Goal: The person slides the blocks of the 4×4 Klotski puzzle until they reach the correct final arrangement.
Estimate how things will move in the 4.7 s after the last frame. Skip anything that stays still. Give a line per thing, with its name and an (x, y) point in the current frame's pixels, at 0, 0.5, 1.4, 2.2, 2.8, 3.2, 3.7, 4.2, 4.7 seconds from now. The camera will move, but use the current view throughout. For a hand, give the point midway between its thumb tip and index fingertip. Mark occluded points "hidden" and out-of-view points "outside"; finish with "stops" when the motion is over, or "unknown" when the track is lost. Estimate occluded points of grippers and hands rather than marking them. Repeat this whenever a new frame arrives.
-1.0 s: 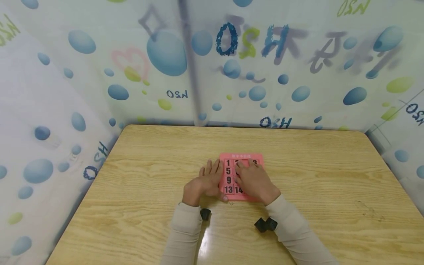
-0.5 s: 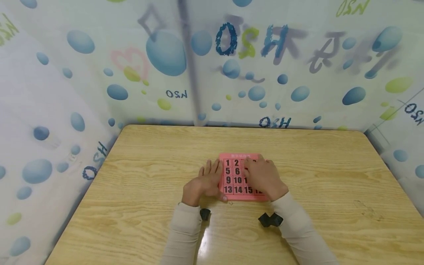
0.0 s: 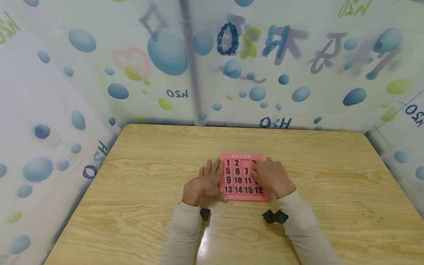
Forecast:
right hand: (250, 172) (245, 172) (240, 172) (251, 182) (250, 179) (248, 174) (249, 176) (251, 190) (251, 188)

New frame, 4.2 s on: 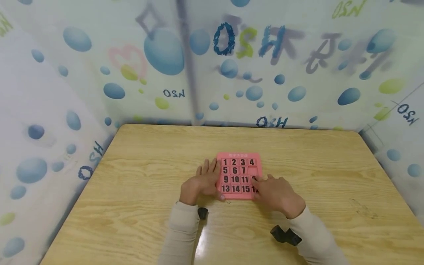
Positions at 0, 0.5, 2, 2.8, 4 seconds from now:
pink number 8 tile: (254, 179) (254, 175) (253, 170) stops
pink number 12 tile: (256, 189) (256, 189) hidden (255, 188) (254, 180)
right hand: (248, 189) (248, 187) (247, 182) (253, 197) (251, 192)

